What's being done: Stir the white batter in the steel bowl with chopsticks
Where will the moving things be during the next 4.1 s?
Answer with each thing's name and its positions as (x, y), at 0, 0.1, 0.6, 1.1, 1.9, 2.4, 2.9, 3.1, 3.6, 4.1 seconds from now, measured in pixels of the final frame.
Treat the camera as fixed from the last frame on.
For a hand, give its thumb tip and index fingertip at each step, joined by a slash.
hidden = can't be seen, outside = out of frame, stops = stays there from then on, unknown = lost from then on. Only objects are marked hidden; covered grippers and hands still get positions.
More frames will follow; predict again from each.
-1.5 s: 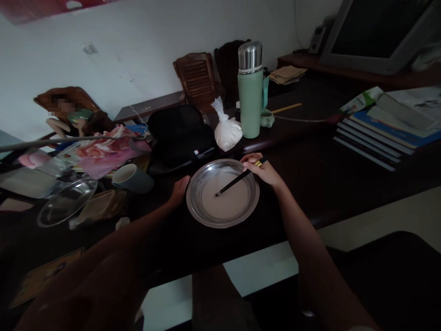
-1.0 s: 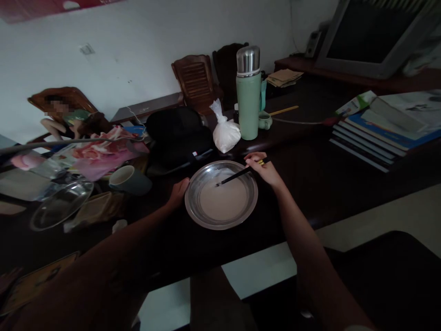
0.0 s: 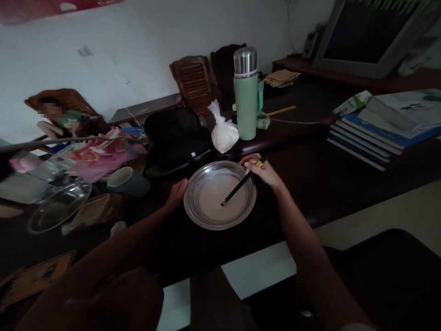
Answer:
black chopsticks with gold bands: (243, 182) (236, 181) (238, 174) (245, 173) (245, 171) (240, 181) (235, 179) (242, 174) (239, 178) (236, 178)

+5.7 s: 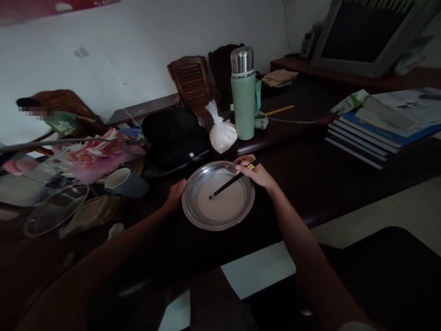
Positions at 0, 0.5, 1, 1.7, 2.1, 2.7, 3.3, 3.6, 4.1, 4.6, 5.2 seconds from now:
black chopsticks with gold bands: (235, 179) (237, 173) (240, 172) (241, 170) (242, 170) (236, 179) (236, 174) (234, 179) (235, 175) (243, 173) (234, 181)
right hand: (237, 165)/(238, 172) (239, 162)/(240, 170) (241, 160)/(241, 169) (243, 157)/(243, 166) (243, 158)/(243, 166) (238, 164)/(239, 172) (239, 162)/(239, 169) (238, 164)/(239, 172) (238, 163)/(239, 170) (242, 160)/(242, 168) (236, 167)/(238, 174)

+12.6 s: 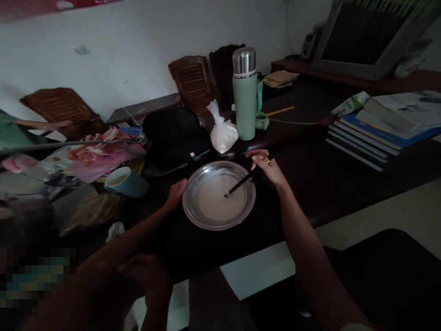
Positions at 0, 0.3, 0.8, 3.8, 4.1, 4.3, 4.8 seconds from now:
black chopsticks with gold bands: (247, 177) (241, 175) (246, 177) (246, 183) (238, 176) (242, 186) (235, 184)
right hand: (247, 158)/(247, 169) (246, 161)/(245, 171) (248, 159)/(247, 170) (245, 162)/(246, 176) (243, 163)/(242, 171) (241, 167)/(243, 178) (237, 170)/(238, 178)

